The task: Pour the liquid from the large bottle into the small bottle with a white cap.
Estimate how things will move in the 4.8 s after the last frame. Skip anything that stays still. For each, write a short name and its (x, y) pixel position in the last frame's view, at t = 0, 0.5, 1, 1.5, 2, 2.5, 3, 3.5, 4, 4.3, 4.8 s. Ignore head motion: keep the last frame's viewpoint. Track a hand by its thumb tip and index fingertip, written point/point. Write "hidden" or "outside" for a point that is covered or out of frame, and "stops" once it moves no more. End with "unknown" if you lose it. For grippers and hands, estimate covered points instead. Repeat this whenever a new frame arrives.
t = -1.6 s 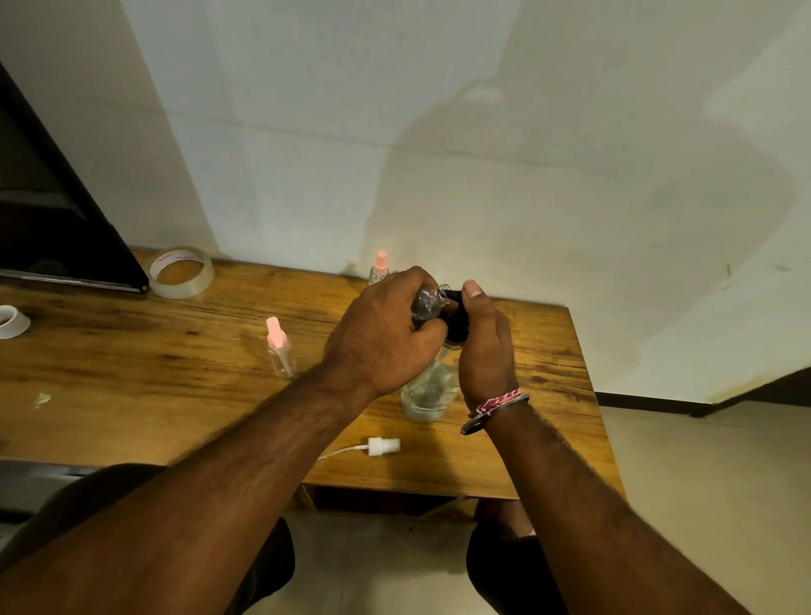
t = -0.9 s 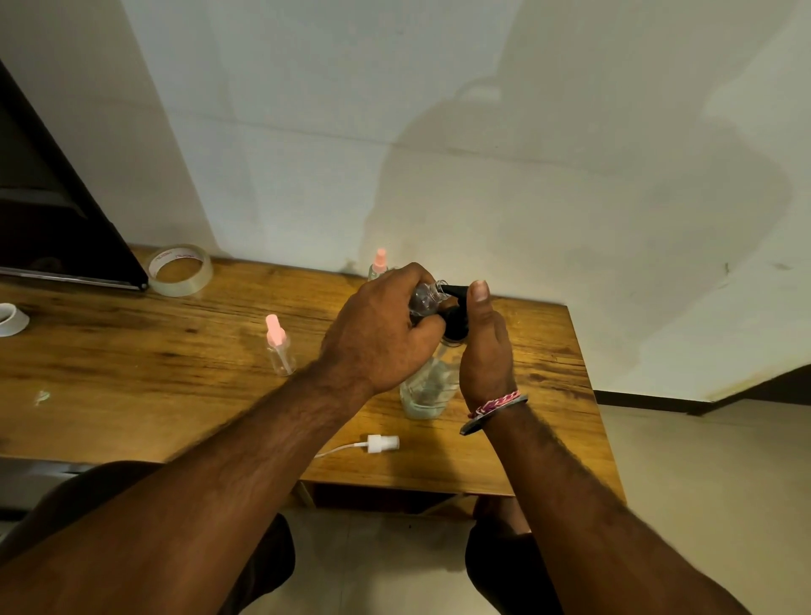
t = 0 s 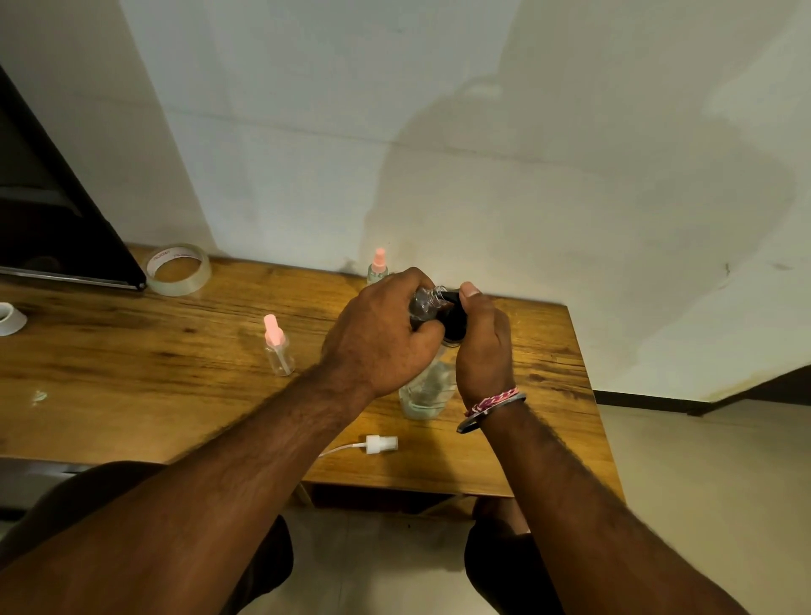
right hand: (468, 286)/(437, 305) (475, 280)/(426, 290) (468, 287)/(435, 302) (473, 282)/(426, 295) (467, 283)/(427, 296) (469, 282)/(425, 294) (465, 281)/(423, 293) (462, 293)/(444, 306) (466, 276)/(421, 292) (466, 278)/(421, 288) (462, 280)/(422, 296)

